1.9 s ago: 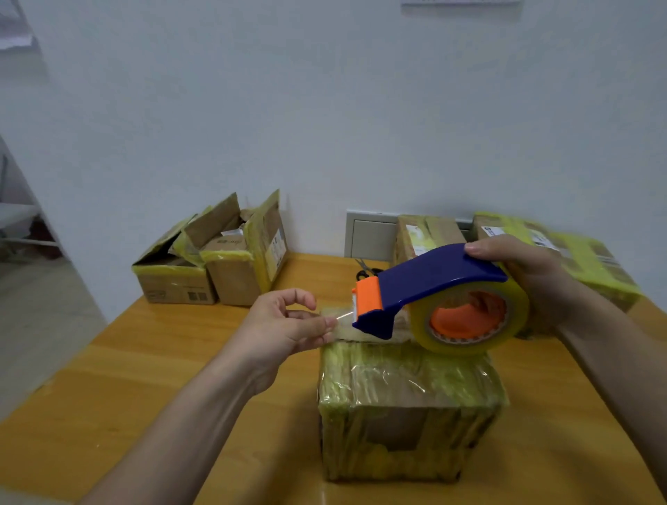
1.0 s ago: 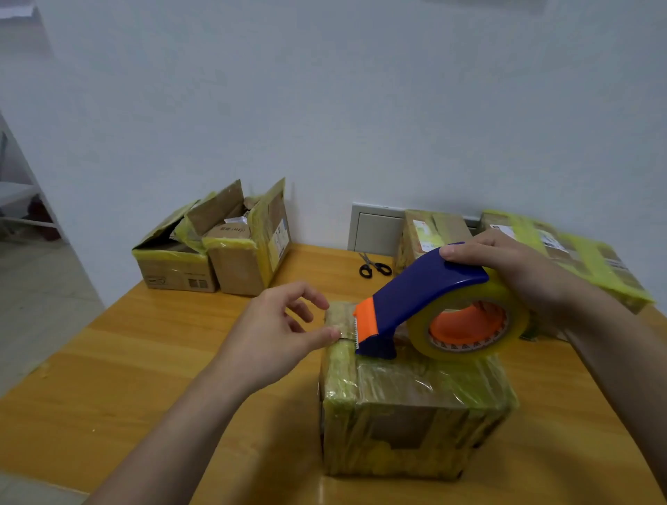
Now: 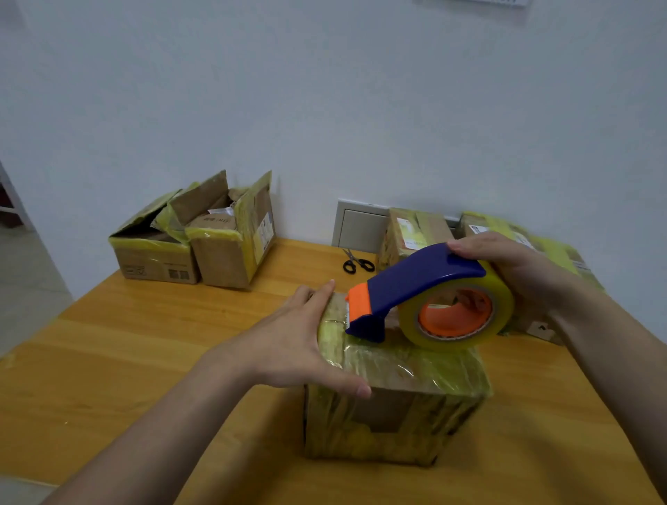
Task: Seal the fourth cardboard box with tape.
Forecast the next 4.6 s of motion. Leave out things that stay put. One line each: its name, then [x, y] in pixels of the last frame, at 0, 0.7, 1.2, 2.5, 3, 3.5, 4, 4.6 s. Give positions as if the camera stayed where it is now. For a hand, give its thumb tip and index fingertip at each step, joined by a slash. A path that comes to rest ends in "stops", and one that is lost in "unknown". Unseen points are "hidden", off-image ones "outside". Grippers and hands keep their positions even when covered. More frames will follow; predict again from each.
blue and orange tape dispenser: [432, 294] [453, 297] [462, 287] [509, 310] [459, 305] [419, 294] [471, 298] [489, 311]
closed cardboard box covered in yellow tape: [392, 383] [394, 382] [393, 382] [387, 383] [345, 372] [312, 364] [314, 362] [306, 360]
left hand: [367, 392]/[338, 276] [383, 404]/[356, 282] [379, 405]/[355, 286] [418, 400]/[376, 287] [375, 390]/[366, 282] [371, 384]/[339, 275] [375, 385]/[339, 275] [413, 383]/[379, 284]
right hand: [450, 243]/[435, 266] [464, 247]/[451, 271] [456, 235]/[452, 262] [515, 260]/[504, 286] [455, 254]/[454, 278] [423, 242]/[413, 267] [467, 250]/[462, 276] [496, 264]/[485, 286]

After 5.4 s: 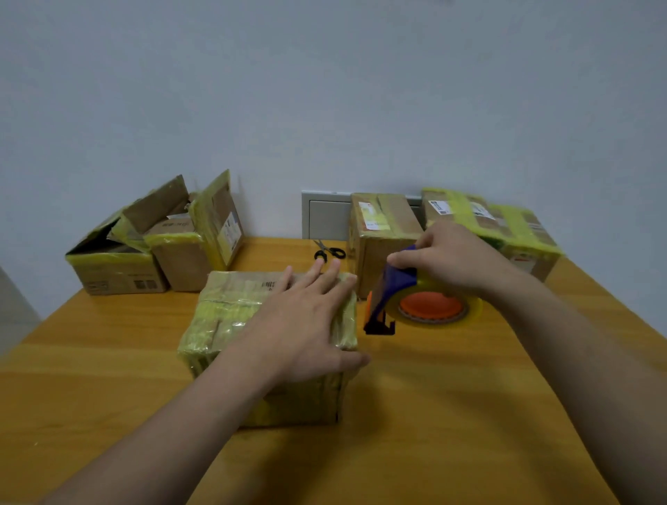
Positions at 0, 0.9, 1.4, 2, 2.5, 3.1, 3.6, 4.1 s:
blue and orange tape dispenser: [419, 295] [390, 202] [347, 224] [338, 229] [332, 228] [336, 226] [348, 227] [385, 223]
closed cardboard box covered in yellow tape: [273, 349] [297, 324] stops
left hand: [376, 355]/[360, 267] [363, 335]/[346, 264] [342, 331]/[335, 266] [307, 327]/[291, 269] [285, 344]/[252, 276] [285, 338]/[239, 268] [340, 337]/[305, 277] [386, 321]/[337, 272]
right hand: [384, 257]/[428, 271] [423, 180]/[401, 196] [369, 208]/[356, 215] [358, 209]/[347, 216] [356, 209]/[347, 211] [361, 211]/[352, 206] [376, 212]/[362, 212] [425, 214]/[401, 214]

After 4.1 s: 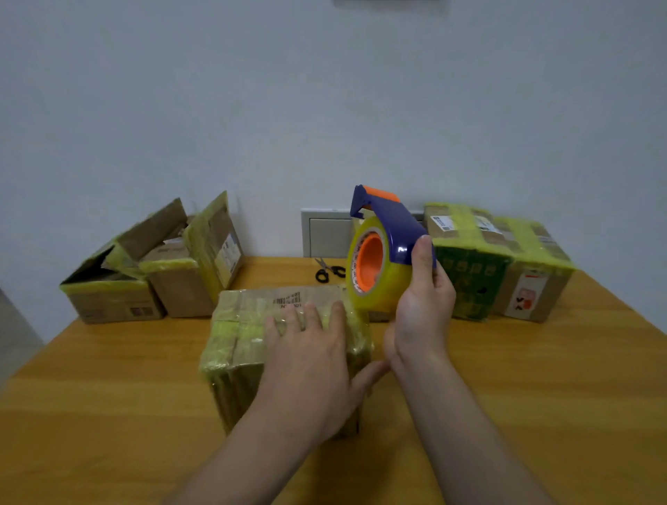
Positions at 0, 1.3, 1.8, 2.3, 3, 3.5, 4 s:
blue and orange tape dispenser: [384, 248] [425, 287] [416, 299] [430, 321] [447, 335] [440, 339] [435, 335]
closed cardboard box covered in yellow tape: [288, 359] [345, 364] stops
left hand: [388, 354]/[335, 298] [323, 256]/[343, 277] [310, 300]/[322, 299] [318, 321]/[316, 331] [313, 347]/[306, 358] [317, 348]/[305, 358] [287, 308]/[287, 308]
right hand: [425, 238]/[400, 237] [478, 253]/[445, 265] [464, 265]/[445, 275] [471, 272]/[448, 302] [463, 286]/[440, 315] [446, 289]/[428, 317] [437, 285]/[422, 310]

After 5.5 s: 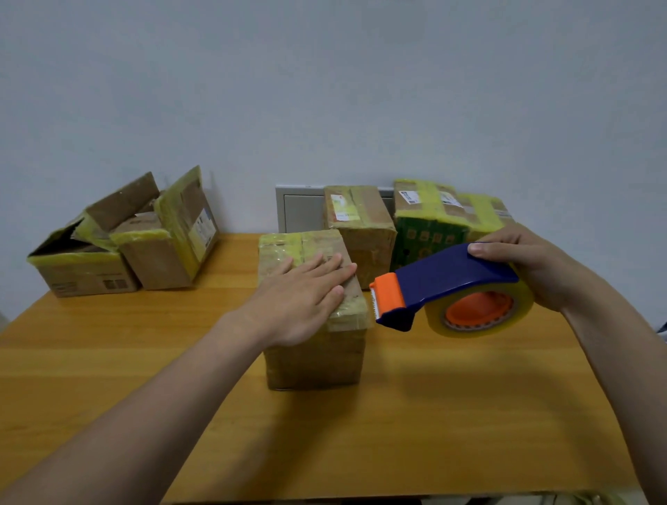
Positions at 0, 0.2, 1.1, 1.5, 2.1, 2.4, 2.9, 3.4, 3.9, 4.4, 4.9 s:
blue and orange tape dispenser: [455, 288] [454, 293] [432, 282] [437, 291] [426, 317] [420, 285] [410, 238] [332, 213] [338, 220] [339, 221] [358, 218]
closed cardboard box covered in yellow tape: [313, 311] [313, 312] [314, 312] [314, 314] [314, 318] [315, 314] [314, 314] [309, 309] [306, 306] [301, 307] [300, 307]
left hand: [343, 282]/[355, 258] [343, 283]/[355, 258] [346, 283]/[358, 258] [345, 283]/[358, 259] [360, 286]/[361, 265] [383, 297]/[360, 268] [338, 306]/[337, 268] [314, 319]/[323, 281] [304, 311]/[320, 285] [335, 323]/[338, 310] [353, 325]/[365, 311]
right hand: [469, 247]/[460, 273] [469, 254]/[462, 280] [401, 251]/[429, 261] [405, 257]/[436, 270] [407, 296]/[448, 307] [412, 260]/[442, 277] [424, 200]/[427, 240] [368, 190]/[350, 200] [374, 206]/[358, 207] [379, 207]/[357, 207] [401, 201]/[378, 207]

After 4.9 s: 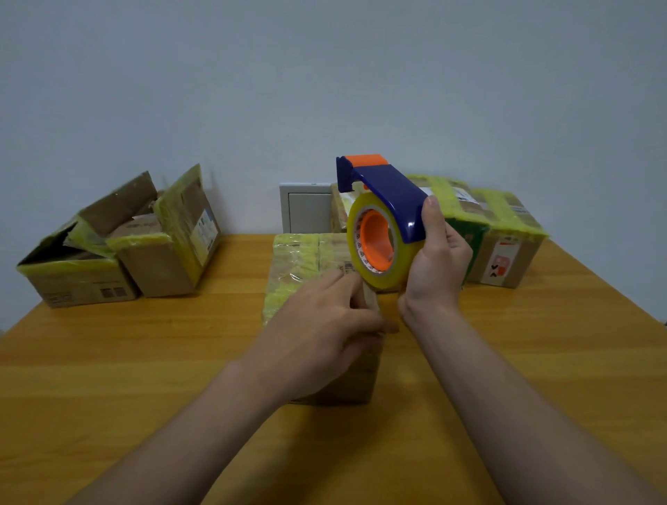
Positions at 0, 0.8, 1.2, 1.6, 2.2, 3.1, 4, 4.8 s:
blue and orange tape dispenser: [382, 220] [409, 215] [413, 210] [368, 209] [314, 213] [310, 222] [371, 218] [392, 226]
closed cardboard box covered in yellow tape: [321, 319] [320, 317] [320, 316] [291, 319] [276, 327] [278, 325] [294, 331] [269, 323]
left hand: [382, 338]/[393, 321] [392, 323]/[378, 294] [404, 328]/[378, 296] [338, 351]/[313, 295] [309, 353]/[310, 291] [233, 277]/[237, 255] [281, 334]/[287, 285] [337, 343]/[320, 269]
right hand: [432, 200]/[404, 207] [462, 198]/[431, 204] [468, 194]/[438, 198] [417, 194]/[390, 197] [361, 192]/[338, 187] [359, 212]/[330, 205] [426, 197]/[390, 200] [444, 195]/[413, 192]

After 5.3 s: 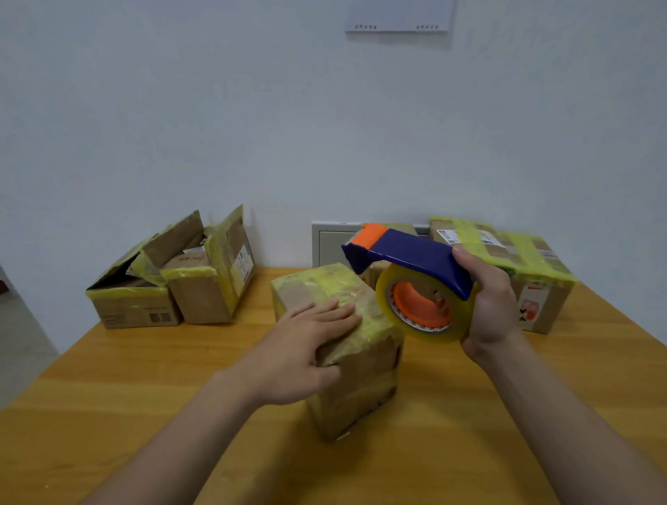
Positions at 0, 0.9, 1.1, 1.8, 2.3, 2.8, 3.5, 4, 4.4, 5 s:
blue and orange tape dispenser: [415, 279] [417, 301] [430, 312] [426, 332] [421, 331] [418, 335] [449, 349] [447, 363] [440, 356] [458, 353]
closed cardboard box covered in yellow tape: [340, 349] [360, 372] [359, 380] stops
left hand: [341, 367]/[364, 308] [371, 376]/[361, 319] [351, 367]/[349, 311] [328, 338]/[354, 315] [341, 328]/[356, 326] [327, 321]/[333, 325] [317, 344]/[312, 353] [314, 335]/[311, 346] [306, 328]/[304, 334] [321, 342]/[316, 351]
right hand: [459, 246]/[431, 250] [454, 264]/[441, 293] [465, 273]/[470, 309] [475, 292]/[465, 307] [477, 290]/[444, 307] [459, 290]/[444, 318] [465, 290]/[448, 316] [470, 301]/[457, 367] [465, 304]/[406, 324] [467, 319]/[440, 340]

